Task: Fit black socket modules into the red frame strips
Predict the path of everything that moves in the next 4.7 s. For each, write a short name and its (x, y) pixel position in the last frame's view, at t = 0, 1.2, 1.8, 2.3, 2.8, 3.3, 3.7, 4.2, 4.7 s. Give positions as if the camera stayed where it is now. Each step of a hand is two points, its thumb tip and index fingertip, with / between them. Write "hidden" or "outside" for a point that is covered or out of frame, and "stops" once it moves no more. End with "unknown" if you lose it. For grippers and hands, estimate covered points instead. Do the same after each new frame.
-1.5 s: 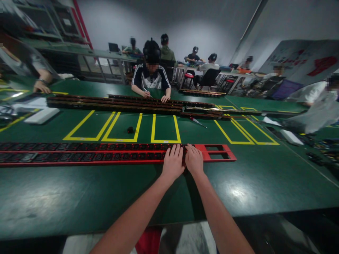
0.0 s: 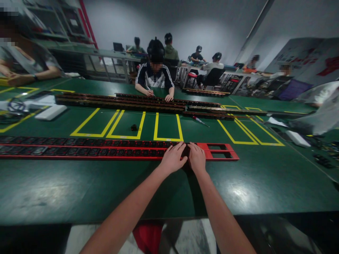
left hand: (186, 157)/(186, 145) (166, 154)/(165, 141) (153, 150)/(151, 139) (153, 150)/(150, 139) (133, 145)/(133, 136) (131, 147)/(131, 139) (130, 148)/(131, 139) (86, 157)/(86, 147) (86, 159)/(82, 150)
right hand: (191, 150)/(187, 145) (170, 148)/(173, 140) (170, 148)/(172, 140) (161, 145)/(165, 137) (160, 146)/(164, 139) (159, 146)/(164, 141) (164, 146)/(167, 138) (208, 160)/(212, 157) (209, 162)/(214, 164)

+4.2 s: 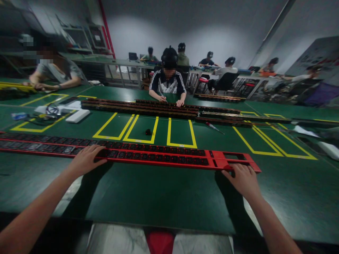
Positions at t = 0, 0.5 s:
right hand: (224, 170)/(229, 167) (226, 172)/(230, 174)

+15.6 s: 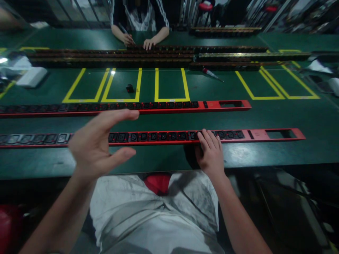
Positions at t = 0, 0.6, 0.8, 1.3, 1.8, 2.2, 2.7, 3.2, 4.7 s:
red frame strip with black sockets: (112, 138) (112, 138) (112, 138) (111, 138) (112, 138) (113, 139) (118, 139) (127, 139) (126, 138)
right hand: (197, 146)/(197, 132) (198, 146)/(199, 131) (198, 145)/(197, 131) (189, 146)/(190, 130) (188, 146)/(189, 131) (188, 146)/(187, 132) (191, 145)/(192, 132) (193, 145)/(196, 129) (183, 148)/(184, 132)

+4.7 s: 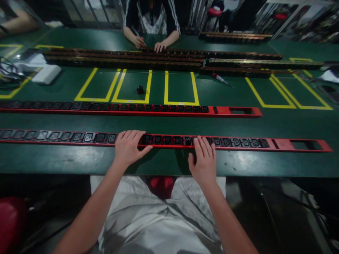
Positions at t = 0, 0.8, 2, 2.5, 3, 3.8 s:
right hand: (192, 153)/(194, 137) (190, 153)/(193, 139) (181, 153)/(182, 138) stops

